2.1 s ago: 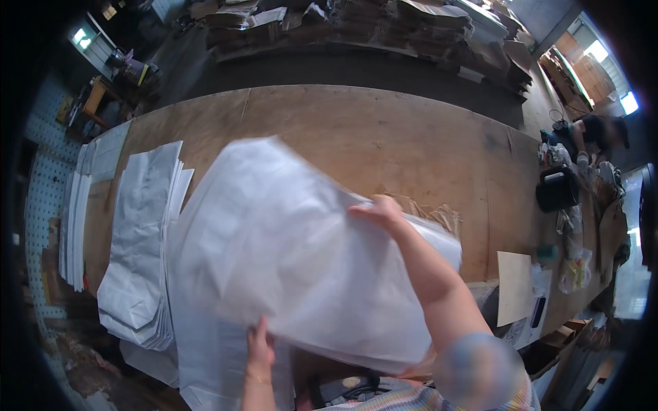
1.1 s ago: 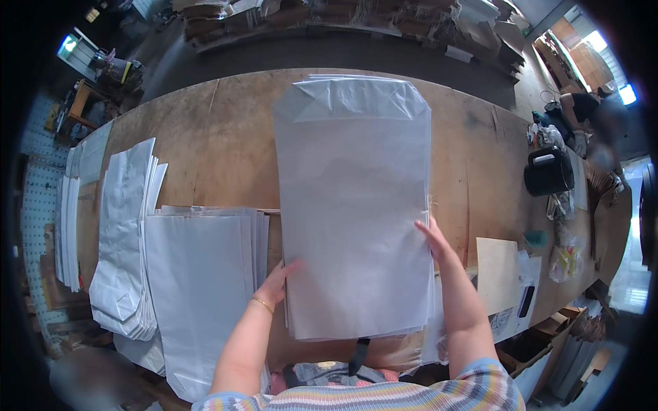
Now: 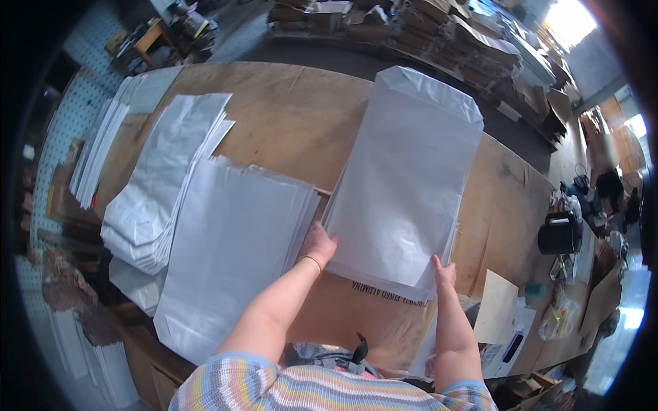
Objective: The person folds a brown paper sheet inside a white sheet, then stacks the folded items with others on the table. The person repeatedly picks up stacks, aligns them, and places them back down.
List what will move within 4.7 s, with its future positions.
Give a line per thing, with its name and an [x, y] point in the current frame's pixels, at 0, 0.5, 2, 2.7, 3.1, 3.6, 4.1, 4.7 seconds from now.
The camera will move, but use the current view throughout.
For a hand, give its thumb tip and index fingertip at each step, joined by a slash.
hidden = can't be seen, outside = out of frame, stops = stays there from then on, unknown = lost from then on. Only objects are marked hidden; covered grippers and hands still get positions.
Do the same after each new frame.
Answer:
stack of white paper bags: [234, 252] [237, 261] [229, 263] [250, 282] [231, 285] [208, 201] [262, 232] [255, 231]
left hand: [332, 239]/[320, 228] [176, 302]/[163, 295] [185, 299]/[172, 286] [205, 314]/[205, 305] [175, 322]/[172, 306] [224, 279]/[225, 278] [265, 251]/[251, 242] [213, 277]/[203, 256]
right hand: [434, 256]/[447, 259] [278, 330]/[290, 316] [255, 311]/[264, 307] [291, 331]/[291, 329] [286, 317]/[281, 318] [253, 311]/[250, 307] [337, 345]/[336, 337] [260, 298]/[283, 287]

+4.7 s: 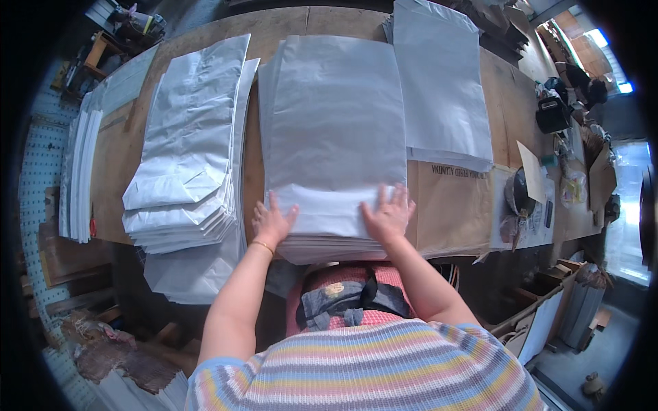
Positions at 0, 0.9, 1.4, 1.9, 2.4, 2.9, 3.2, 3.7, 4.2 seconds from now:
stack of white paper bags: [332, 144] [331, 141] [334, 124] [333, 125] [335, 126] [339, 121] stops
left hand: [295, 210]/[271, 195] [277, 209]/[255, 202] [273, 213]/[267, 206] [276, 207]/[278, 210] [274, 202]/[274, 202] [264, 165]/[267, 163] [265, 175]/[267, 173] [274, 204]/[277, 201] [271, 196]/[274, 198]
right hand: [365, 205]/[384, 185] [374, 205]/[390, 183] [351, 224]/[343, 205] [368, 210]/[372, 194] [402, 201]/[402, 200] [349, 235]/[348, 209] [343, 222]/[336, 197] [363, 198]/[368, 183] [401, 193]/[397, 192]

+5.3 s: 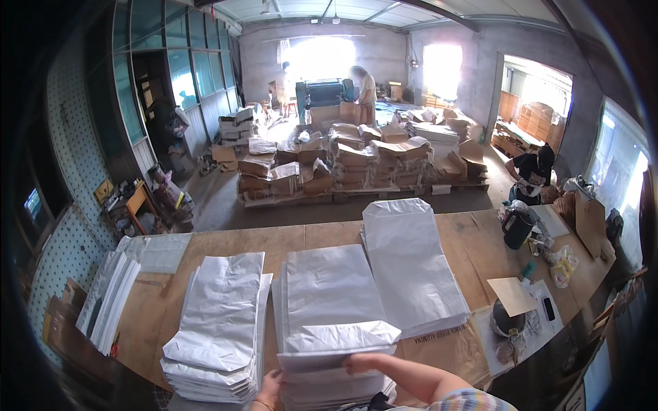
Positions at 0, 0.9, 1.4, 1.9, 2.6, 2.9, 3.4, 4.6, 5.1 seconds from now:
left hand: [293, 368]/[290, 365] [290, 380]/[294, 380] [285, 348]/[288, 346] [294, 381]/[296, 379] [284, 349]/[288, 347] [286, 354]/[291, 354] [294, 385]/[295, 383] [289, 384]/[293, 383] [282, 368]/[287, 369]
right hand: [354, 374]/[351, 372] [393, 381]/[399, 375] [357, 401]/[344, 379] [359, 377]/[361, 369] [359, 399]/[356, 388] [360, 402]/[342, 382] [367, 383]/[369, 375] [359, 382]/[361, 373] [385, 393]/[388, 386]

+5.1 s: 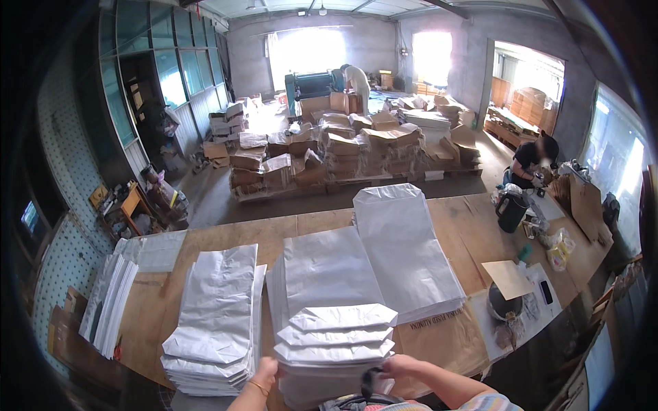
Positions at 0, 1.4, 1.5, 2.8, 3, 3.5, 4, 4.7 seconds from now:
left hand: [277, 359]/[282, 360] [280, 346]/[285, 345] [280, 341]/[284, 338] [272, 346]/[277, 344] [275, 342]/[281, 341] [287, 382]/[291, 380] [282, 355]/[288, 354] [286, 382]/[290, 380]
right hand: [380, 379]/[382, 373] [363, 387]/[359, 380] [357, 390]/[351, 381] [351, 393]/[355, 386] [342, 388]/[340, 375] [357, 374]/[359, 366] [372, 392]/[368, 387] [353, 367]/[355, 361]

